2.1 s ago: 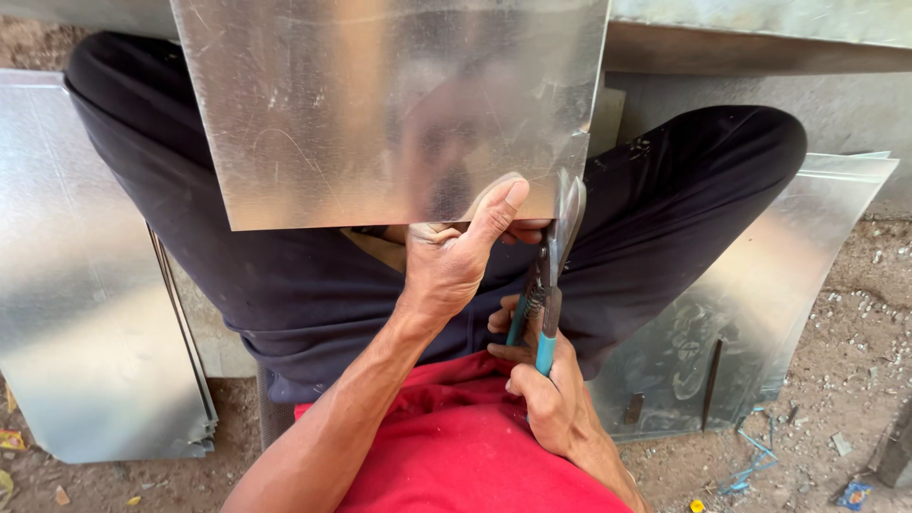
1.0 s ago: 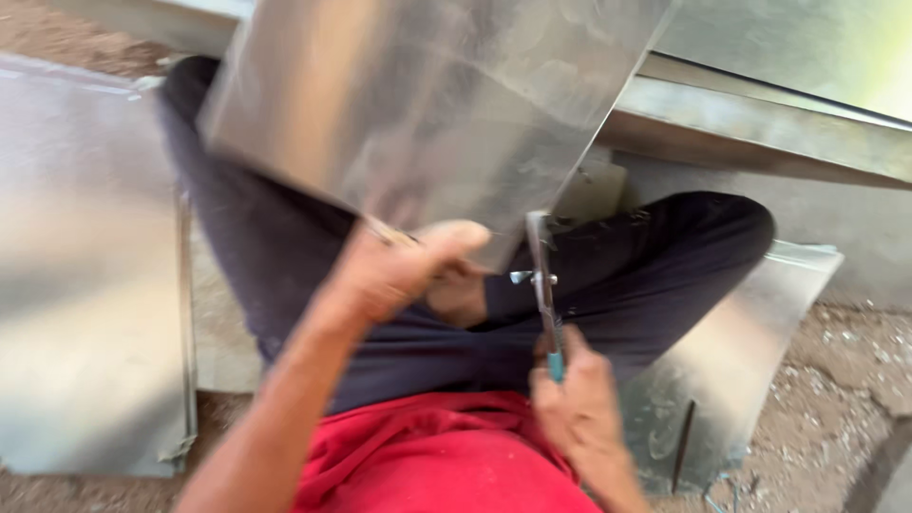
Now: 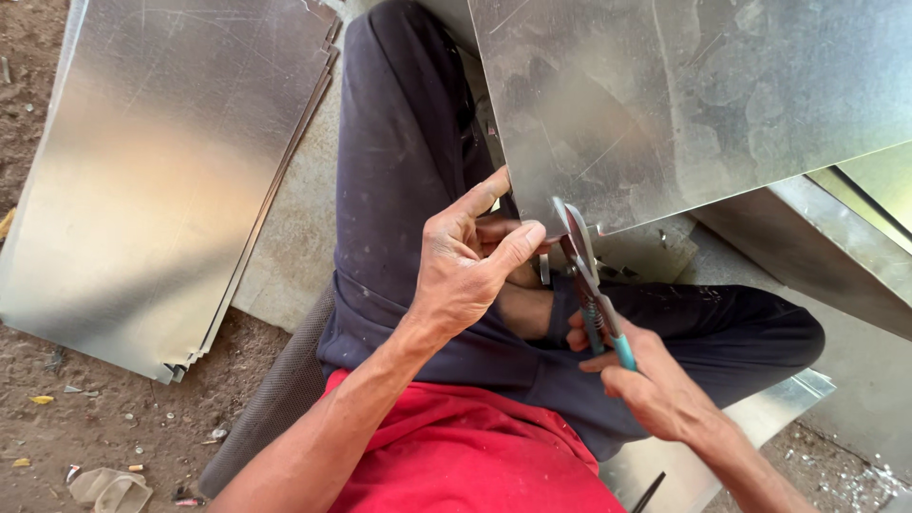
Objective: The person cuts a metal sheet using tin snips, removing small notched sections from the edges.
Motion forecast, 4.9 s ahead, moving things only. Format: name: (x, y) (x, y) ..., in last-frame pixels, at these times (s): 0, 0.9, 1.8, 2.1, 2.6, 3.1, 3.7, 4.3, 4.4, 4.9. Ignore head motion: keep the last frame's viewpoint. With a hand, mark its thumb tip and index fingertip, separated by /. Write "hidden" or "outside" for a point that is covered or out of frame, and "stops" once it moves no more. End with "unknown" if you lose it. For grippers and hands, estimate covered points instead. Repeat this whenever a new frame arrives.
tin snips with teal handles: (590, 285) (606, 311) (627, 356) (617, 373) (684, 435) (687, 398) (687, 407) (678, 408) (667, 416) (605, 342)
rectangular shiny metal sheet: (684, 86) (725, 107) (722, 105) (749, 106) (765, 129) (777, 191) (778, 206) (792, 219) (798, 221) (837, 226)
left hand: (534, 230)/(522, 164) (609, 239)/(603, 183) (617, 242)/(620, 209) (597, 238)/(609, 218) (618, 268)/(630, 243) (742, 331)/(741, 339) (747, 331)/(744, 327) (687, 286)/(676, 269) (643, 251)/(640, 237) (615, 274)/(588, 247)
right hand: (613, 380)/(573, 318) (594, 408)/(574, 347) (606, 433)/(587, 413) (592, 442)/(576, 423) (626, 469)/(620, 446) (642, 454)/(627, 412) (642, 465)/(631, 430) (630, 459)/(619, 442) (620, 479)/(607, 441) (599, 428)/(580, 388)

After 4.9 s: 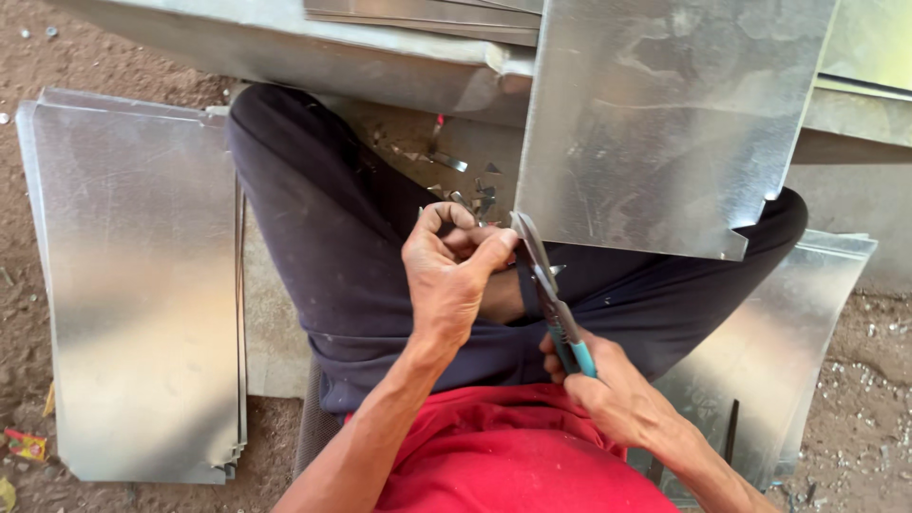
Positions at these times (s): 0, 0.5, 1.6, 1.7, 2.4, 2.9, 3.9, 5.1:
tin snips with teal handles: (551, 299) (577, 337) (517, 272) (511, 263) (567, 283) (603, 335) (571, 278) (639, 289)
rectangular shiny metal sheet: (670, 100) (691, 85) (567, 47) (550, 50) (578, 50) (594, 70) (593, 76) (458, 80)
left hand: (504, 236)/(471, 222) (582, 120)/(530, 175) (399, 235)/(393, 223) (400, 234)/(385, 229) (405, 113)/(394, 167) (584, 192)/(585, 220) (493, 91)/(466, 157) (636, 197)/(641, 189)
right hand: (574, 384)/(548, 352) (594, 408)/(590, 403) (560, 341)/(539, 310) (564, 333)/(529, 303) (619, 331)/(610, 324) (615, 408)/(608, 410) (603, 340)/(605, 342) (614, 361)/(600, 355)

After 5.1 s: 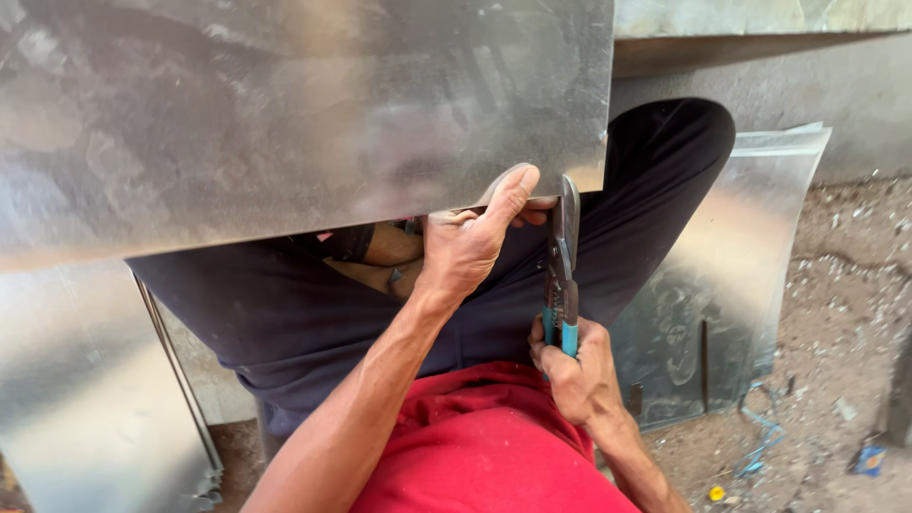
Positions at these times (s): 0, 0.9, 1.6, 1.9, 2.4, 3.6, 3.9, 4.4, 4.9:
tin snips with teal handles: (563, 271) (440, 284) (458, 296) (521, 298) (568, 291) (552, 300) (520, 279) (466, 299) (247, 378)
rectangular shiny metal sheet: (299, 100) (339, 78) (310, 95) (334, 79) (263, 44) (238, 51) (203, 62) (206, 148) (68, 483)
left hand: (528, 184)/(536, 171) (330, 279)/(294, 219) (313, 291)/(322, 269) (346, 265)/(346, 246) (519, 197)/(523, 194) (509, 209)/(497, 204) (482, 219)/(467, 207) outside/(56, 303) (64, 466)/(80, 460)
right hand: (549, 352)/(537, 347) (491, 366)/(450, 297) (498, 356)/(496, 345) (540, 369)/(531, 367) (546, 371)/(521, 328) (556, 365)/(551, 361) (525, 351)/(522, 347) (508, 408)/(486, 368) (319, 438)/(311, 437)

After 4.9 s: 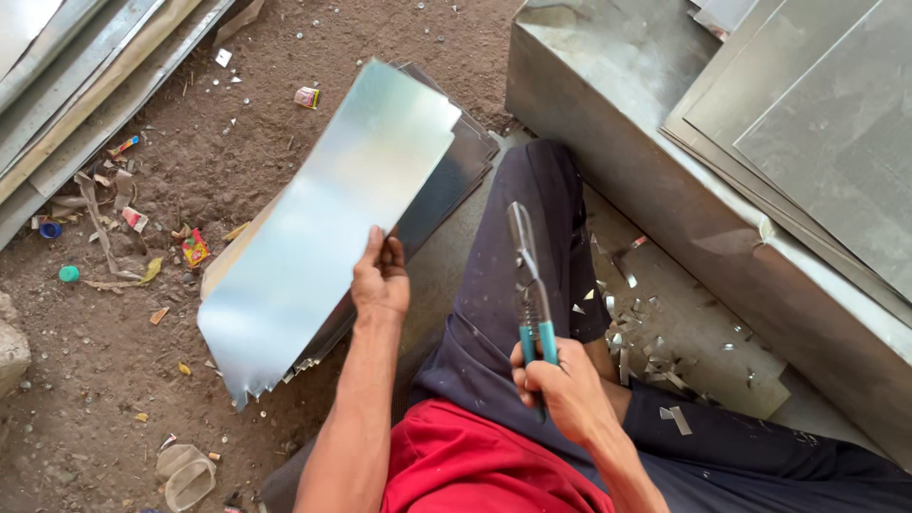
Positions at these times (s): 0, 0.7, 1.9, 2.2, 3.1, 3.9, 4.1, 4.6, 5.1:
tin snips with teal handles: (532, 292) (678, 389) (741, 441) (707, 417) (691, 410) (749, 447) (746, 449) (729, 431) (707, 472)
rectangular shiny metal sheet: (328, 228) (361, 164) stops
rectangular shiny metal sheet: (848, 143) outside outside outside outside (847, 258) (841, 258) (847, 213) (819, 224)
left hand: (374, 222)/(377, 227) (791, 160)/(784, 151) (821, 278)/(783, 271) (733, 302)/(734, 274) (727, 239)/(684, 285) (818, 379)/(811, 374) (813, 380)/(807, 375) (819, 321)/(788, 312) (803, 372)/(794, 359)
right hand: (530, 373)/(516, 366) (629, 449)/(619, 427) (680, 482)/(665, 460) (676, 494)/(650, 446) (693, 481)/(678, 464) (685, 493)/(695, 434) (686, 489)/(683, 446) (725, 509)/(726, 500) outside

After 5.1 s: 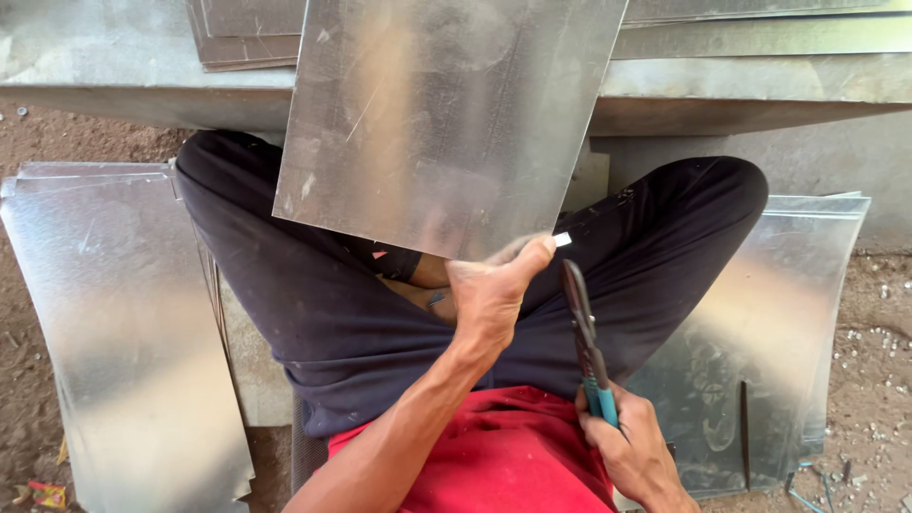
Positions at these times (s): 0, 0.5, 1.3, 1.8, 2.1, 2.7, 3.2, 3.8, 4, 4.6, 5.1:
tin snips with teal handles: (586, 342) (610, 339) (640, 317) (603, 328) (492, 318) (432, 301) (537, 320) (589, 340) (578, 337) (519, 331) (514, 300)
rectangular shiny metal sheet: (442, 114) (462, 107) (574, 122) (546, 117) (394, 76) (328, 113) (434, 99) (488, 87) (490, 75) (576, 80) (598, 84)
left hand: (553, 236)/(546, 223) (543, 263)/(532, 239) (655, 238)/(658, 233) (590, 225)/(592, 220) (352, 252)/(332, 222) (326, 284)/(301, 230) (474, 254)/(480, 236) (516, 261)/(500, 262) (517, 266)/(516, 273) (433, 239)/(435, 219) (452, 248)/(402, 238)
right hand: (589, 416)/(588, 414) (597, 416)/(582, 407) (608, 390)/(593, 365) (573, 412)/(549, 382) (536, 399)/(496, 357) (478, 372)/(452, 346) (538, 386)/(534, 377) (585, 418)/(571, 407) (580, 411)/(566, 402) (546, 418)/(522, 380) (545, 383)/(528, 360)

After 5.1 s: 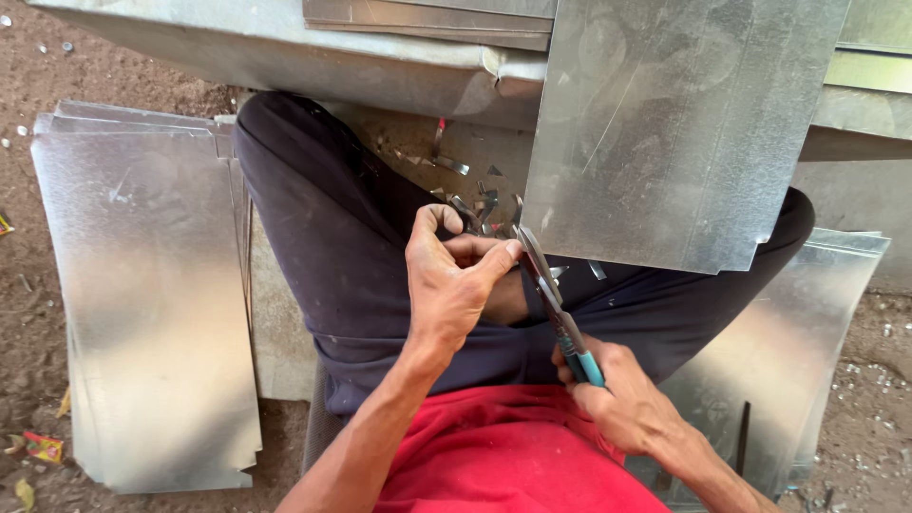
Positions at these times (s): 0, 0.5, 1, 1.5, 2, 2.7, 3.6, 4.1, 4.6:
tin snips with teal handles: (556, 306) (576, 357) (600, 350) (504, 281) (511, 253) (582, 346) (551, 315) (647, 350) (631, 307)
rectangular shiny metal sheet: (684, 107) (719, 73) (665, 58) (527, 59) (517, 68) (558, 88) (620, 130) (466, 84) (491, 106)
left hand: (510, 249)/(462, 234) (604, 137)/(576, 196) (387, 203)/(401, 197) (379, 244)/(378, 228) (379, 247)/(341, 250) (547, 205)/(544, 232) (513, 188)/(508, 222) (599, 205)/(599, 215) (639, 218)/(636, 209)
right hand: (582, 391)/(564, 366) (574, 407)/(573, 402) (586, 388)/(578, 388) (546, 353)/(515, 323) (567, 293)/(566, 290) (587, 413)/(582, 414) (546, 384)/(539, 380) (622, 423)/(596, 382) (614, 379)/(598, 359)

